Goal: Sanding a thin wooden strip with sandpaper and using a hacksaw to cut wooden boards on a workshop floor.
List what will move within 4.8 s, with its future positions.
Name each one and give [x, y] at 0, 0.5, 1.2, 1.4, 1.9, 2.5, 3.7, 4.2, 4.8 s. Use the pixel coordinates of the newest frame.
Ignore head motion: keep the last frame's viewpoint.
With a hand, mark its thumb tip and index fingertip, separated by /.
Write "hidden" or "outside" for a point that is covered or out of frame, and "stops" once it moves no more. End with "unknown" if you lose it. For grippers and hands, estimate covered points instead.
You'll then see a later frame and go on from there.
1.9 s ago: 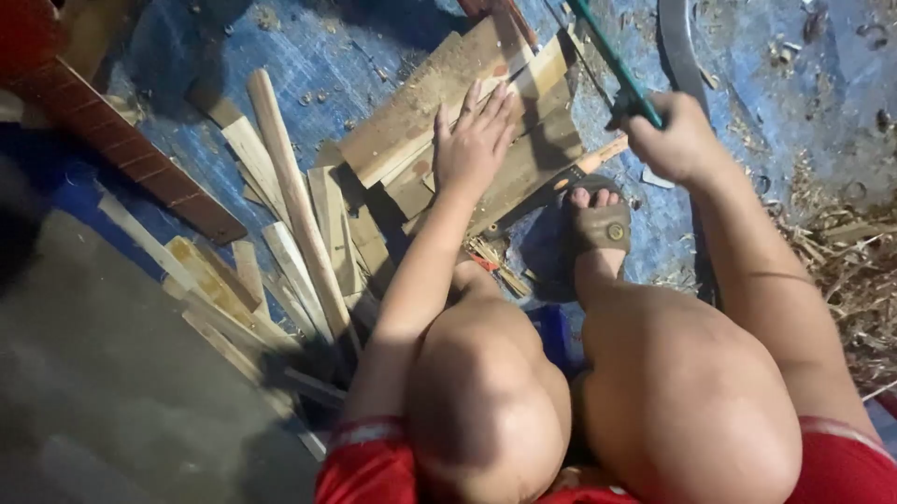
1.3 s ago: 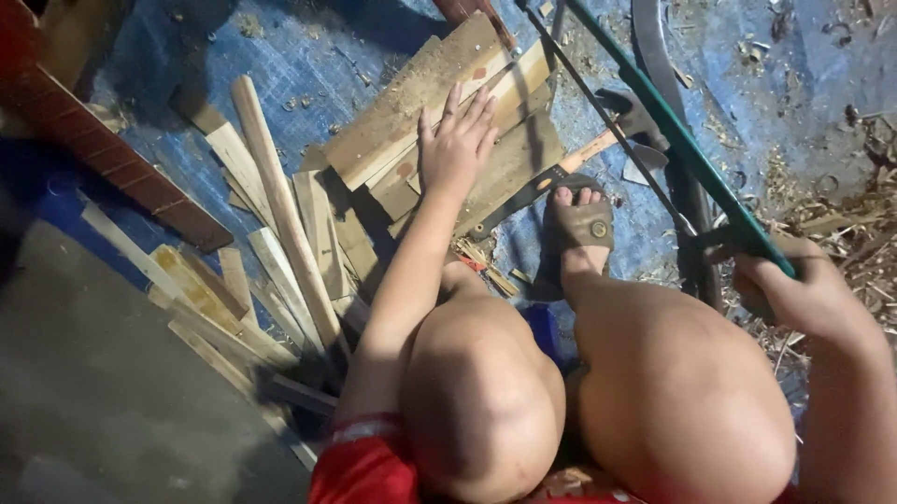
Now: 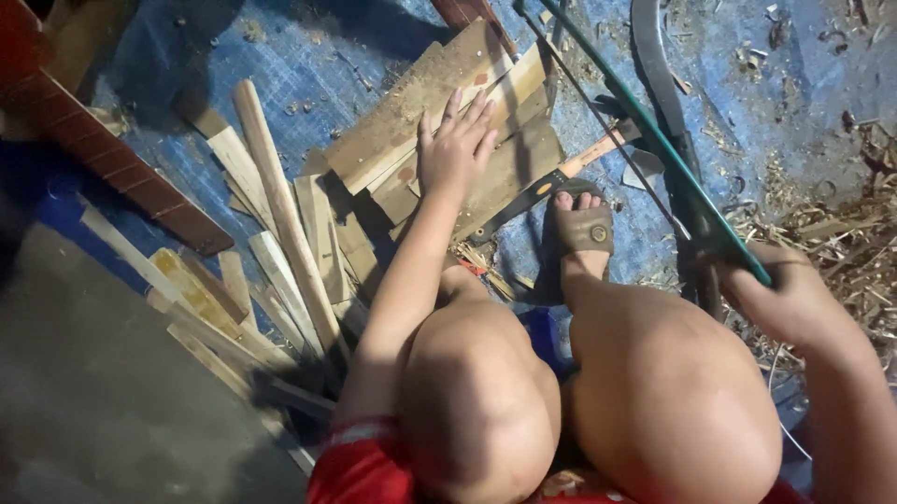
green hacksaw: [642, 126] [579, 21] [685, 132] [713, 101] [569, 13] [719, 13] [630, 111] [494, 168] [494, 168]
yellowish thin wooden board: [498, 95] [504, 86] [508, 91] [512, 92] [490, 86] [518, 91] [588, 199] stops
left hand: [495, 132]/[492, 108] [494, 133]/[490, 110] [493, 130]/[491, 104] [492, 131]/[490, 105] [494, 131]/[490, 106] [484, 121]/[483, 106] [389, 250]/[390, 255] [393, 265]/[388, 266] [439, 222]/[410, 200]
right hand: [734, 279]/[717, 281] [601, 113]/[590, 126] [756, 292]/[750, 314] [716, 246]/[708, 254] [606, 108]/[589, 111] [653, 157]/[646, 150] [641, 173]/[657, 157] [625, 246]/[637, 239] [712, 361]/[721, 366]

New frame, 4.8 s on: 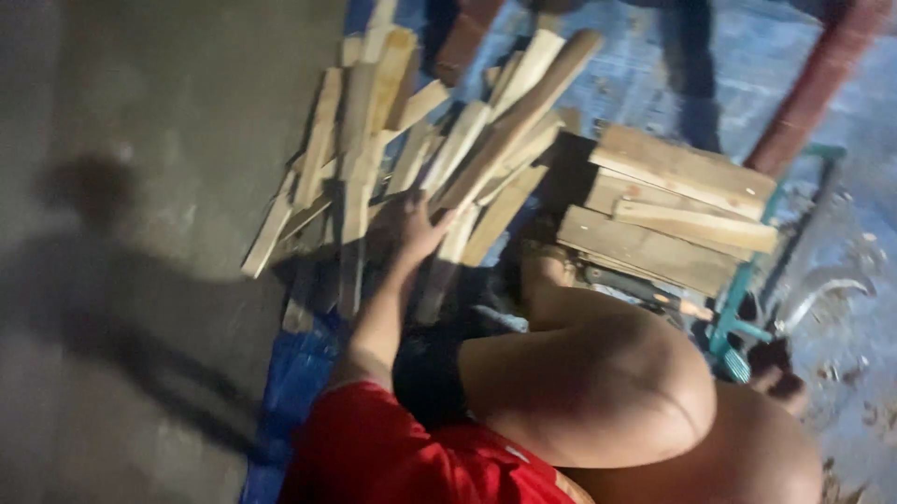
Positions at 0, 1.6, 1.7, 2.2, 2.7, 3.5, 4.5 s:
pale wooden strip with a gray-stained edge: [451, 154] [501, 117] [498, 126] [468, 178] [450, 188] [430, 175] [438, 165]
small piece of sandpaper: [769, 357] hidden [831, 256] [566, 90] [524, 99] [476, 124] [451, 136]
left hand: [454, 209]/[428, 191] [453, 182]/[459, 181] [451, 199]/[454, 192] [425, 233]/[425, 222] [432, 231]/[415, 225] [429, 249]/[385, 231] [421, 250]/[381, 229]

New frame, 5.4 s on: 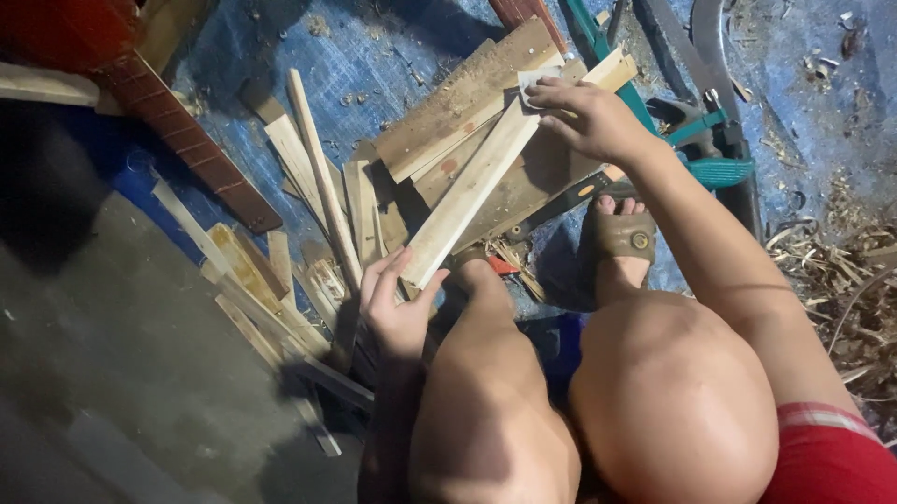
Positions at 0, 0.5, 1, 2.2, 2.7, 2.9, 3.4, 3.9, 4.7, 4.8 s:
pale wooden strip with a gray-stained edge: [476, 182] [480, 183] [482, 186] [482, 181] [479, 185] [479, 185] [483, 184] [476, 190] [462, 201] [466, 198]
small piece of sandpaper: [538, 88] [546, 88] [551, 83] [554, 79] [563, 80] [558, 80] [574, 68] [607, 51] [526, 112] [525, 112]
left hand: [447, 277]/[409, 251] [447, 277]/[410, 252] [446, 278]/[411, 252] [443, 279]/[406, 253] [442, 280]/[406, 254] [439, 280]/[407, 254] [436, 281]/[406, 257] [423, 283]/[396, 264] [431, 283]/[396, 258] [432, 283]/[396, 258]
right hand: [546, 123]/[536, 107] [551, 114]/[542, 103] [563, 79]/[561, 73] [560, 105]/[561, 92] [567, 96]/[564, 84] [565, 92]/[567, 80] [578, 73]/[580, 69] [621, 51]/[626, 40] [538, 125]/[536, 112] [537, 125]/[538, 115]

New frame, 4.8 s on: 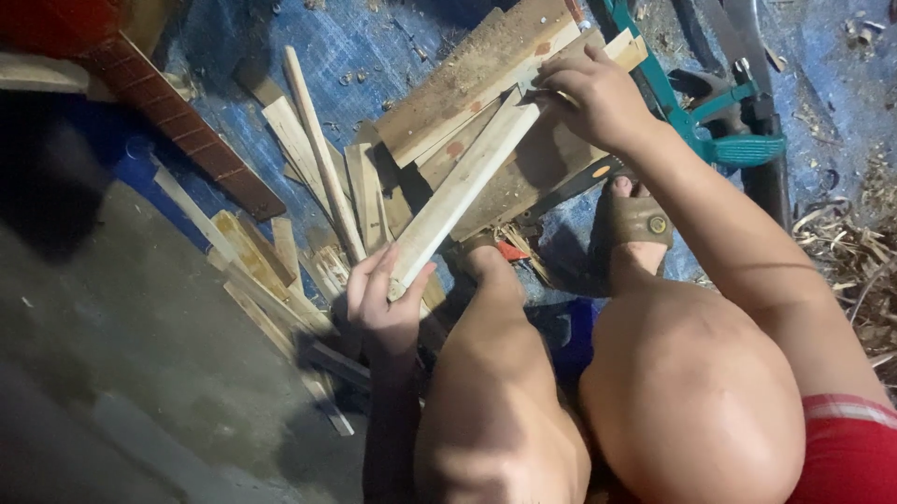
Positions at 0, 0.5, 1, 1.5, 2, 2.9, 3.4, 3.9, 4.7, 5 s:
small piece of sandpaper: [533, 87] [542, 79] [534, 87] [544, 79] [544, 83] [550, 80] [539, 85] [539, 96] hidden hidden
right hand: [545, 100]/[546, 90] [553, 93]/[550, 76] [545, 106]/[544, 91] [555, 98]/[547, 83] [554, 91]/[554, 77] [561, 97]/[557, 77] [555, 97]/[549, 86] [551, 111]/[548, 93] [636, 29]/[639, 12] [613, 34]/[616, 36]

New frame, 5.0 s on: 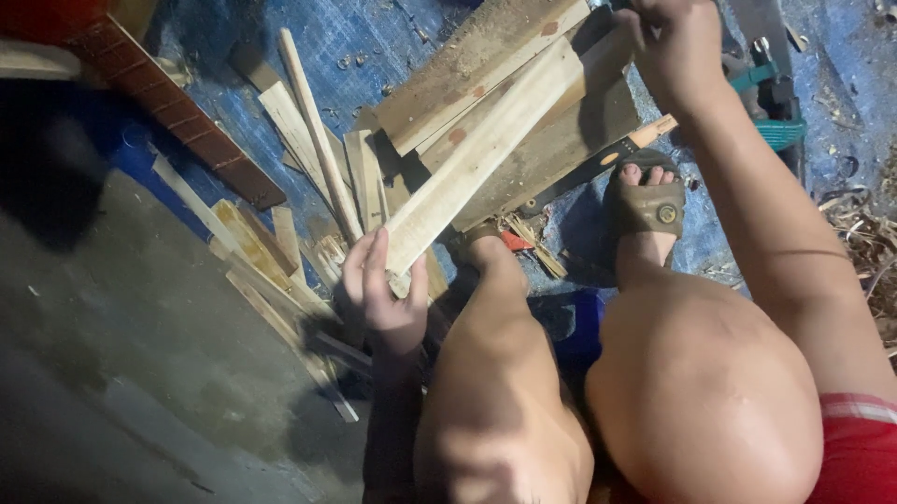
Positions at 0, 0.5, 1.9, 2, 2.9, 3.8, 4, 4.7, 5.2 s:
pale wooden strip with a gray-stained edge: [479, 158] [463, 169] [521, 139] [526, 131] [449, 153] [460, 158] [450, 164] [457, 152] [466, 166]
small piece of sandpaper: hidden [552, 37] [457, 193] [456, 194] [546, 55] [478, 105] [468, 108] [429, 183] [448, 154]
left hand: [418, 259]/[382, 233] [426, 266]/[426, 258] [473, 236]/[432, 204] [475, 234]/[437, 201] [432, 236]/[389, 200] [443, 216]/[402, 173] [437, 220]/[385, 181] [445, 227]/[404, 194] [450, 233]/[428, 202]
right hand: [623, 16]/[626, 18] [558, 64]/[548, 33] [488, 219]/[453, 192] [485, 231]/[452, 200] [566, 85]/[545, 57] [498, 137]/[488, 132] [488, 139]/[471, 129] [463, 201]/[430, 185] [482, 158]/[457, 150]

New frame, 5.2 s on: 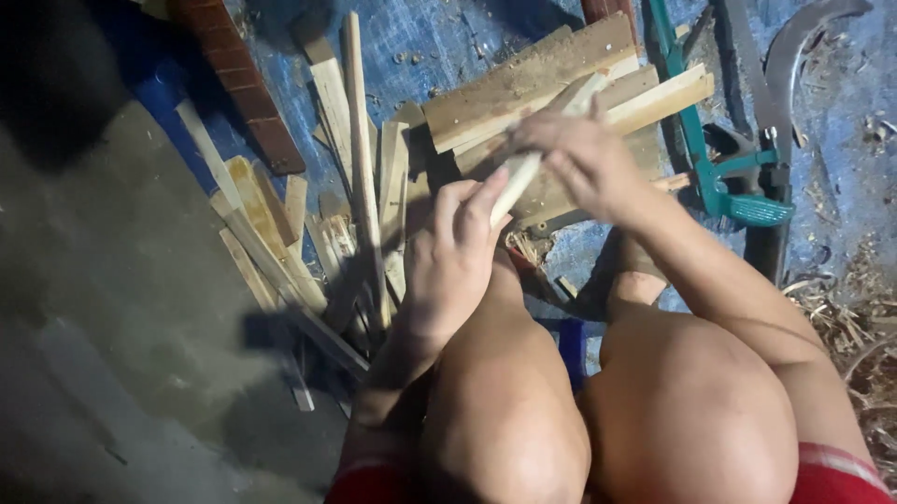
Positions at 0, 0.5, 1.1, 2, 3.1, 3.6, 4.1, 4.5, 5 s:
pale wooden strip with a gray-stained edge: [538, 151] [531, 155] [537, 169] [553, 152] [545, 156] [549, 154] [550, 167] stops
small piece of sandpaper: [514, 141] [577, 93] [563, 109] [528, 166] [537, 150] [610, 79] [596, 101] stops
left hand: [497, 215]/[497, 174] [491, 223]/[485, 190] [520, 247]/[510, 211] [533, 240]/[524, 199] [511, 236]/[509, 202] [510, 243]/[509, 212] [520, 252]/[513, 225] [515, 249]/[511, 222] [527, 245]/[523, 218]
right hand: [548, 151]/[521, 141] [597, 112]/[576, 99] [580, 129]/[562, 118] [563, 185]/[538, 170] [567, 175]/[551, 173] [609, 113]/[606, 85] [599, 134]/[590, 117] [600, 132]/[589, 118] [613, 124]/[599, 105]

